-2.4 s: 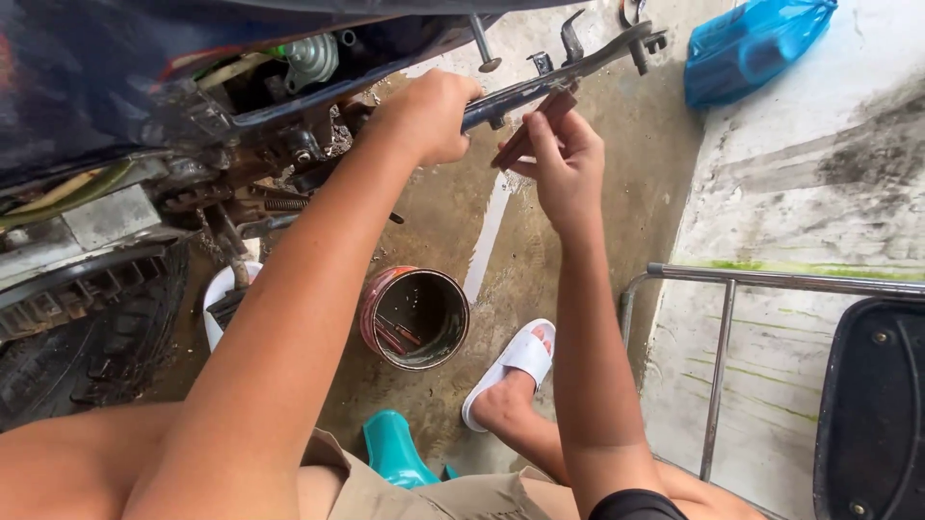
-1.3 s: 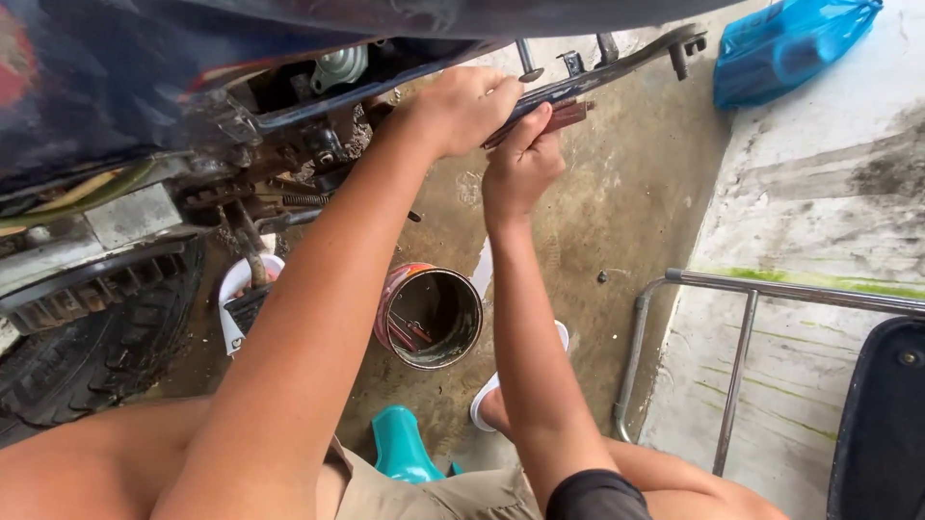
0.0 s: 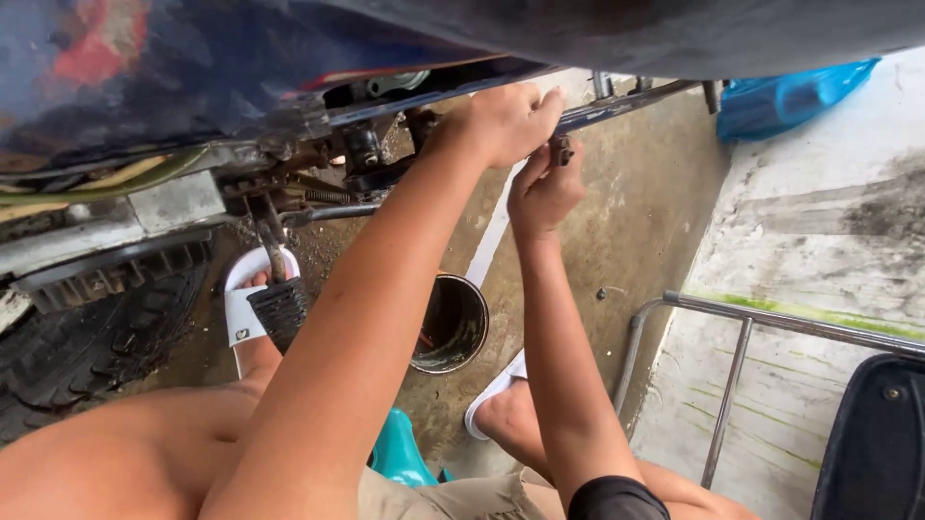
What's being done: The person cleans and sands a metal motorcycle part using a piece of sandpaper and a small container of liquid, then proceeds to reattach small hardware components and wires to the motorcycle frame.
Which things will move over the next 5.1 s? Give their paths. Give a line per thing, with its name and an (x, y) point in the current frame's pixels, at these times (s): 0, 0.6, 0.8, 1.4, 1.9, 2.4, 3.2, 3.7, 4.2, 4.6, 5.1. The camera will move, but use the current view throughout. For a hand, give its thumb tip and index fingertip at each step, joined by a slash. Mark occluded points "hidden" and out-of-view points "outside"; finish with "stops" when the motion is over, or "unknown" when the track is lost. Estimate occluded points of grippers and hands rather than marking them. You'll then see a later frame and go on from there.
left hand: (559, 89)/(531, 130) (565, 80)/(526, 136) (566, 82)/(529, 132) (573, 101)/(526, 136) (582, 95)/(510, 114) (596, 96)/(548, 106) (580, 93)/(532, 120) (572, 101)/(527, 121) (581, 96)/(527, 125) (571, 98)/(510, 122) (578, 97)/(521, 125)
right hand: (550, 148)/(552, 142) (550, 147)/(549, 133) (567, 143)/(581, 124) (581, 135)/(534, 160) (578, 142)/(532, 161) (577, 142)/(536, 164) (575, 141)/(526, 157) (562, 137)/(509, 168) (542, 143)/(527, 162) (569, 141)/(516, 152) (549, 139)/(533, 156)

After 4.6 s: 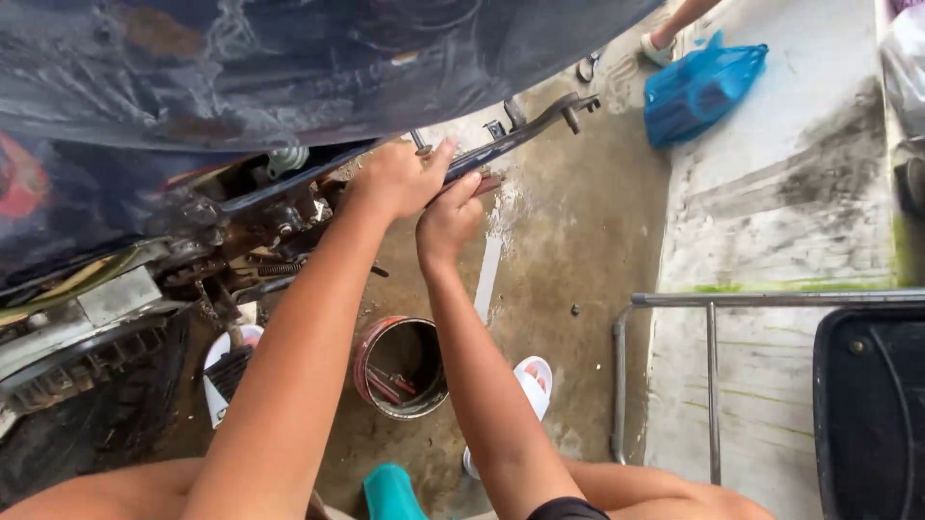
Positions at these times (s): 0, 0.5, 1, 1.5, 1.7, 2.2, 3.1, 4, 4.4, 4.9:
folded reddish-brown sandpaper: (480, 186) (472, 194) (465, 190) (444, 206) (452, 186) (515, 203) hidden (331, 241) (330, 295) (320, 315)
left hand: (449, 141)/(417, 170) (454, 139)/(427, 171) (455, 145)/(432, 172) (452, 143)/(428, 176) (450, 135)/(431, 166) (469, 175)/(444, 144) (449, 189)/(442, 158) (177, 404)/(165, 344) (234, 353)/(227, 307) (325, 280)/(304, 267)
right hand: (475, 175)/(436, 194) (458, 177)/(452, 194) (446, 187)/(454, 188) (466, 171)/(440, 209) (462, 172)/(457, 186) (516, 207)/(508, 236) (392, 370)/(398, 368) (345, 252)/(352, 246) (338, 318)/(344, 289) (324, 313)/(322, 304)

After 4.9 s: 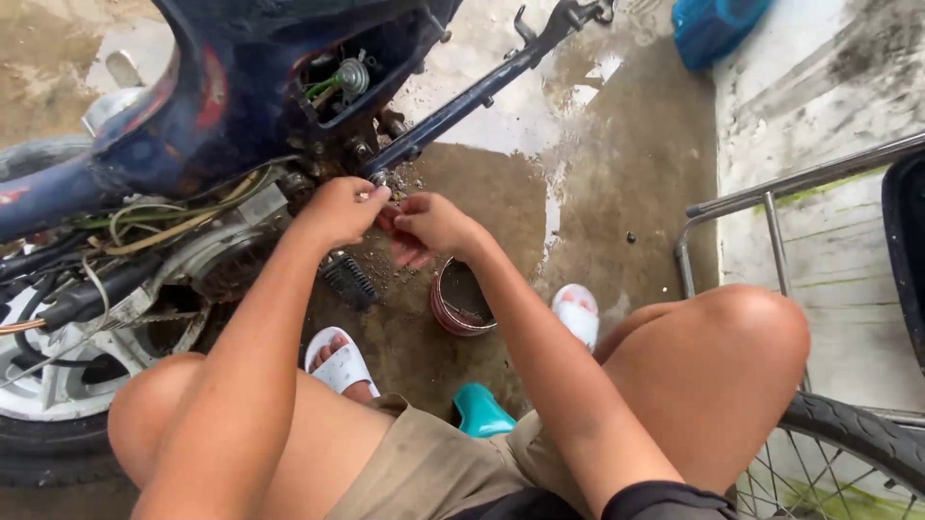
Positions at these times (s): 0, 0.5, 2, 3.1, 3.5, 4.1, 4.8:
folded reddish-brown sandpaper: (393, 225) (394, 257) hidden (397, 220) (373, 207) (367, 199) (370, 194)
left hand: (392, 188)/(376, 191) (379, 222)/(372, 221) (330, 156)/(327, 180) (366, 214)/(351, 198) (344, 207)/(332, 185) (321, 213)/(309, 194) (354, 205)/(359, 193)
right hand: (396, 220)/(394, 220) (395, 253)/(401, 245) (453, 97)/(397, 126) (406, 206)/(402, 202) (383, 191)/(388, 179) (373, 174)/(380, 174) (376, 196)/(388, 181)

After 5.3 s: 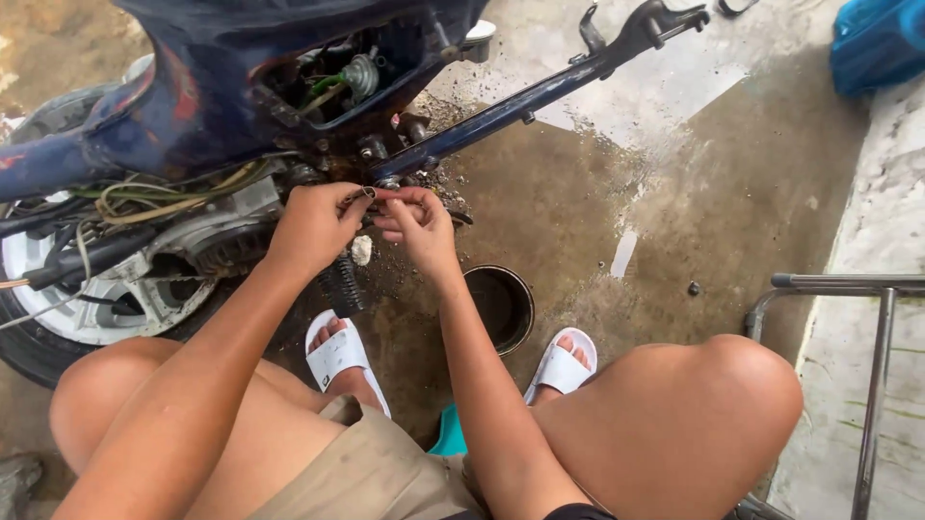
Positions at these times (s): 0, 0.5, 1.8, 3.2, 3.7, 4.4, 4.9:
folded reddish-brown sandpaper: (379, 195) (360, 195) hidden hidden (392, 212) (420, 205) (361, 198)
left hand: (364, 199)/(367, 192) (353, 212)/(356, 200) (300, 186)/(321, 187) (311, 188)/(324, 193) (348, 195)/(345, 194) (371, 179)/(354, 166) (361, 210)/(361, 197)
right hand: (391, 196)/(397, 191) (393, 112)/(366, 125) (374, 113)/(394, 130) (419, 115)/(364, 132) (465, 155)/(407, 187) (414, 211)/(413, 189) (345, 246)/(348, 202)

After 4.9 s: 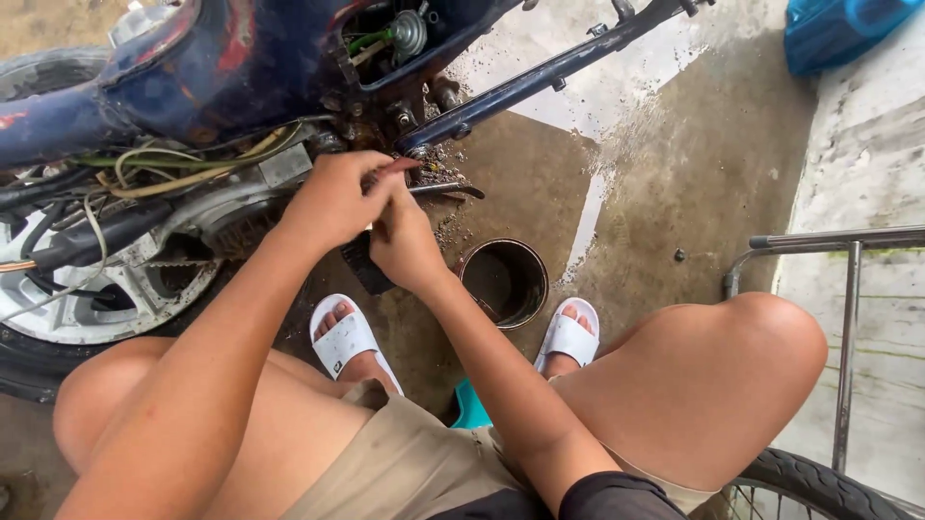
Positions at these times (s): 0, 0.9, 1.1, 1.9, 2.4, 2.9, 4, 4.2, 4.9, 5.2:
folded reddish-brown sandpaper: (390, 170) (426, 155) (425, 150) (420, 147) (425, 153) (432, 150) (422, 160) (426, 159) (438, 150) (425, 157)
left hand: (399, 181)/(393, 168) (436, 161)/(397, 109) (444, 161)/(408, 117) (429, 159)/(413, 121) (425, 158)/(402, 120) (439, 153)/(406, 121) (397, 173)/(405, 115) (434, 158)/(398, 116) (441, 147)/(402, 120) (414, 159)/(405, 119)
right hand: (370, 222)/(371, 176) (442, 158)/(442, 151) (446, 155)/(449, 150) (450, 155)/(455, 145) (463, 151)/(465, 141) (461, 154)/(461, 148) (479, 147)/(476, 144) (480, 146)/(474, 142) (483, 146)/(479, 140) (483, 144)/(480, 138)

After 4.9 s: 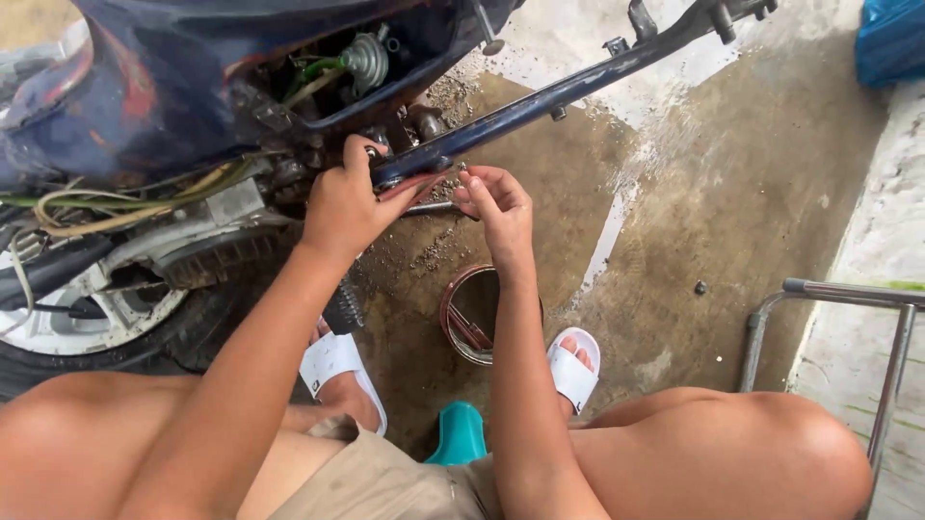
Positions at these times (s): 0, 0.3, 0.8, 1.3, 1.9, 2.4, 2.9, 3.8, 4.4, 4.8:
folded reddish-brown sandpaper: (416, 185) (398, 196) (415, 188) (411, 195) (401, 204) (390, 197) (398, 201) (381, 197) (403, 168) (398, 241)
left hand: (420, 181)/(376, 151) (385, 198)/(376, 153) (402, 186)/(378, 158) (402, 198)/(375, 163) (393, 204)/(375, 163) (387, 200)/(383, 159) (376, 204)/(376, 162) (381, 208)/(368, 164) (387, 173)/(375, 155) (391, 274)/(382, 211)
right hand: (470, 179)/(469, 169) (470, 178)/(470, 167) (467, 186)/(465, 178) (465, 187)/(463, 180) (464, 184)/(461, 179) (465, 182)/(458, 177) (456, 178)/(449, 172) (522, 172)/(485, 163) (571, 188)/(501, 170) (467, 294)/(466, 297)

